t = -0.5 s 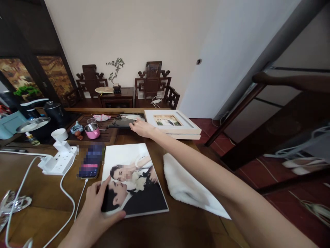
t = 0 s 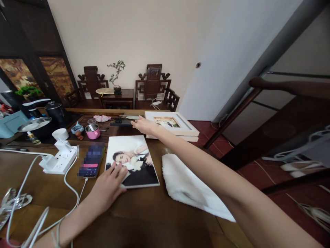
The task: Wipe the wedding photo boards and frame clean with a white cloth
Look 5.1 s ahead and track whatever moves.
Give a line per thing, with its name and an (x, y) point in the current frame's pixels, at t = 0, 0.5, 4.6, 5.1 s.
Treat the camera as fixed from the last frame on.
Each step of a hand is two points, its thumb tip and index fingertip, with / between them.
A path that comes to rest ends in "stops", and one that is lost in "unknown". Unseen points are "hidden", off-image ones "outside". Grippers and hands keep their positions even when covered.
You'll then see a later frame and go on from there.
white wedding photo board: (130, 158) (130, 140) (133, 130) (133, 130)
left hand: (123, 188)/(130, 172) (123, 155)/(127, 146) unknown

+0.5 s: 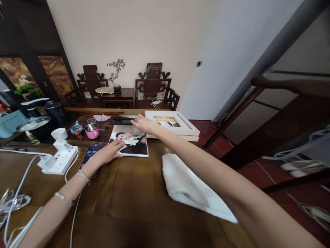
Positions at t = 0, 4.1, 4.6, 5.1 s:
white wedding photo board: (129, 140) (133, 130) stops
white cloth: (190, 187) hidden hidden (305, 178)

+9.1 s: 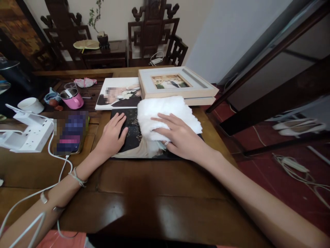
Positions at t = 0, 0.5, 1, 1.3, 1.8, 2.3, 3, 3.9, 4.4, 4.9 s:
dark wedding photo board: (155, 134) (154, 132) (156, 134) (159, 134) (157, 134) (156, 135) (155, 134) (157, 137) (160, 130) (162, 132)
white cloth: (166, 118) (166, 116) (164, 122) (167, 136) (167, 114) (162, 123) (158, 132) (157, 116) (159, 149) (148, 137)
left hand: (126, 128)/(127, 117) (128, 127)/(128, 116) (128, 130)/(129, 118) (129, 129)/(129, 118) (125, 127)/(127, 115) (126, 129)/(127, 117) (123, 128)/(126, 118) (125, 127)/(128, 116) (126, 127)/(129, 116) (120, 119)/(124, 109)
right hand: (167, 139)/(151, 132) (166, 140)/(151, 134) (167, 145)/(150, 138) (171, 161)/(154, 155) (165, 137)/(150, 130) (162, 145)/(146, 138) (160, 155)/(141, 148) (153, 136)/(139, 129) (160, 179)/(144, 174) (146, 166)/(131, 160)

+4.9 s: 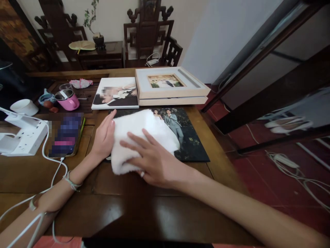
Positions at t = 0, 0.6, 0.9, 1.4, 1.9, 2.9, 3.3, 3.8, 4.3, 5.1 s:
white cloth: (142, 139) (144, 113) (152, 114) (180, 146) (172, 120) (182, 151) (177, 120) (187, 141) (185, 145) (180, 134)
left hand: (113, 121)/(118, 111) (123, 131)/(127, 123) (123, 131)/(126, 122) (127, 133)/(127, 122) (124, 132)/(124, 119) (125, 133)/(124, 120) (121, 133)/(121, 121) unknown
right hand: (140, 168)/(125, 163) (133, 121)/(126, 117) (142, 121)/(135, 117) (182, 169)/(172, 172) (167, 139)/(157, 136) (200, 179)/(185, 187) (188, 142)/(169, 139) (206, 168)/(187, 170) (198, 172)/(188, 179) (189, 159)/(170, 158)

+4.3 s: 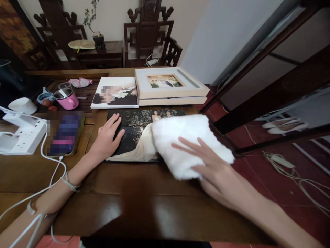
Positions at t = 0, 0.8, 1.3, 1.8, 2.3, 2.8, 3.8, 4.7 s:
white cloth: (188, 145) (183, 133) (172, 120) (171, 156) (168, 129) (163, 122) (162, 122) (163, 135)
right hand: (202, 172)/(192, 179) (192, 158)/(173, 158) (179, 142)/(160, 138) (185, 185)/(168, 190) (170, 155)/(153, 151) (170, 144)/(151, 140) (164, 145)/(147, 138) (168, 162)/(153, 161)

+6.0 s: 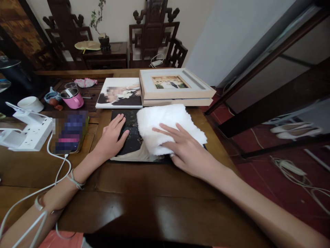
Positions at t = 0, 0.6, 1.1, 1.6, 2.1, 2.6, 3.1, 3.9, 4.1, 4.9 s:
white cloth: (168, 129) (166, 151) (170, 131) (164, 142) (163, 142) (170, 127) (174, 148) (181, 153) (182, 142) (184, 152)
right hand: (178, 154)/(159, 153) (178, 178)/(166, 184) (174, 154)/(158, 152) (173, 169)/(160, 172) (168, 171)/(157, 173) (181, 150)/(162, 149) (187, 178)/(173, 184) (196, 181)/(181, 188) (199, 169)/(182, 174) (199, 180)/(189, 189)

